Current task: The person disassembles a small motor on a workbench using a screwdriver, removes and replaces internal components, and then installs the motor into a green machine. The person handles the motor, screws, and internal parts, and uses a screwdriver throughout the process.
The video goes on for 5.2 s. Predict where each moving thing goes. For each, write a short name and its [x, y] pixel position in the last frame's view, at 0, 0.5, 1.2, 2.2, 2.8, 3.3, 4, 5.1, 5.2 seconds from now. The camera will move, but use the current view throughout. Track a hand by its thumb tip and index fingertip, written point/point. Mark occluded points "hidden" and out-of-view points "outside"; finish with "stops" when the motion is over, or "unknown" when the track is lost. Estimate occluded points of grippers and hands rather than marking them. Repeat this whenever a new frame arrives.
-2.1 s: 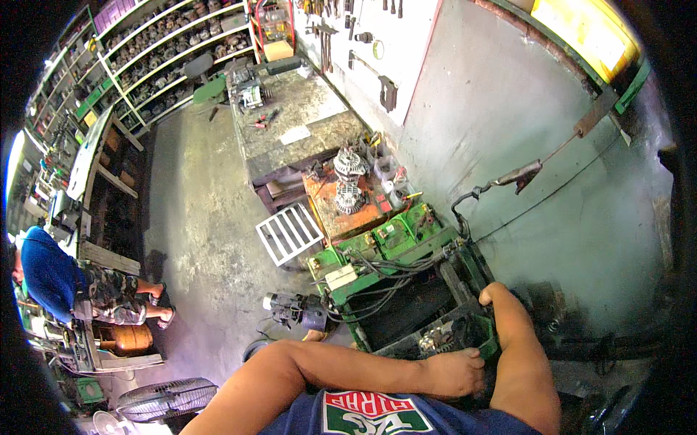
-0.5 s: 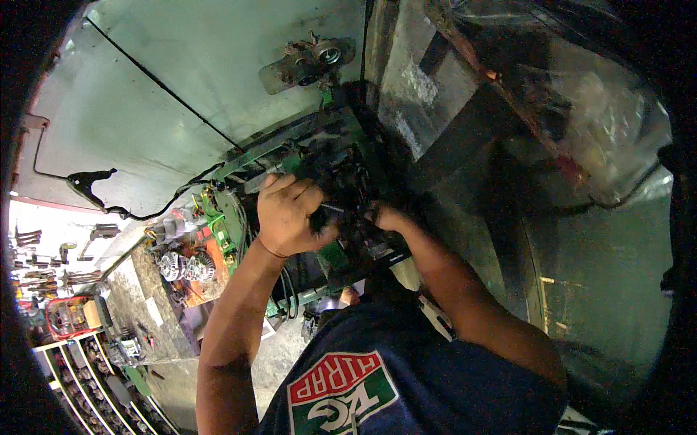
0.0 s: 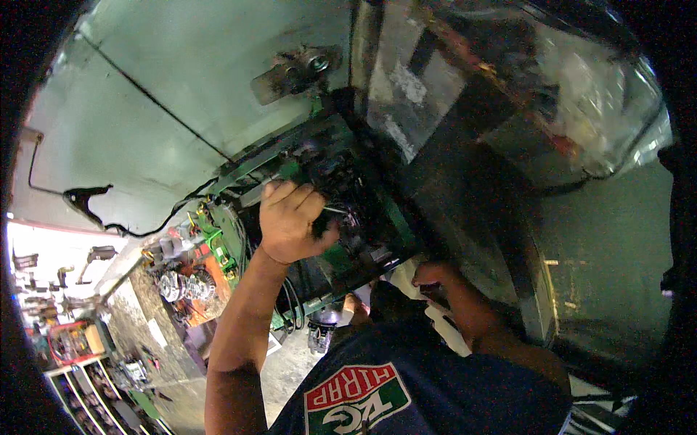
left hand: [328, 226]/[322, 204] [337, 224]/[324, 206] [313, 214]/[297, 199] [310, 227]/[296, 212] [309, 217]/[304, 200] [320, 219]/[315, 202] [316, 217]/[312, 179] [297, 242]/[305, 200] [297, 242]/[304, 201]
right hand: [404, 276]/[409, 276] [375, 259]/[381, 255] [373, 254]/[377, 250] [385, 259]/[385, 253] [386, 273]/[385, 267] [401, 266]/[399, 259] [503, 213]/[500, 178] unknown

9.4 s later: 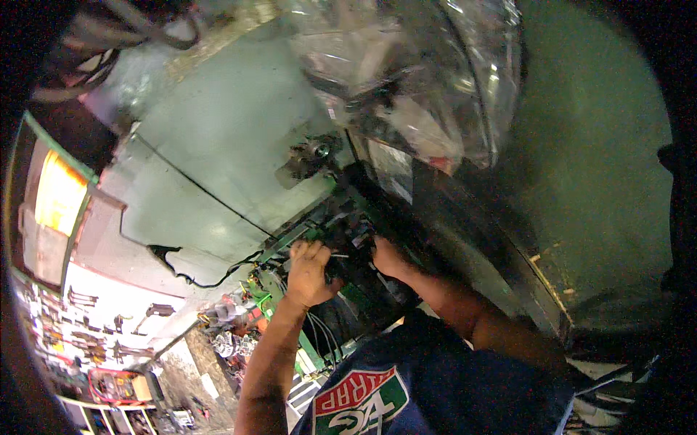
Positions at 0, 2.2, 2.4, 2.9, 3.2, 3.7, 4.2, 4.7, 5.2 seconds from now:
black jumper cable clamp: [161, 253] [161, 253] [161, 253] [161, 253] [171, 245] [239, 292] [328, 315] stops
left hand: [334, 279]/[330, 250] [359, 260]/[339, 248] [357, 261]/[339, 252] [238, 291]/[204, 284] [184, 240]/[185, 229] [254, 290]/[250, 292] [346, 320]/[344, 313] [347, 321]/[344, 322] [344, 325]/[342, 323]
right hand: [370, 249]/[370, 237] [321, 212]/[316, 216] [316, 210]/[313, 215] [335, 199]/[336, 192] [337, 272]/[318, 242] [327, 270]/[321, 247] [328, 272]/[322, 249] [328, 277]/[320, 253] [327, 280]/[319, 254]

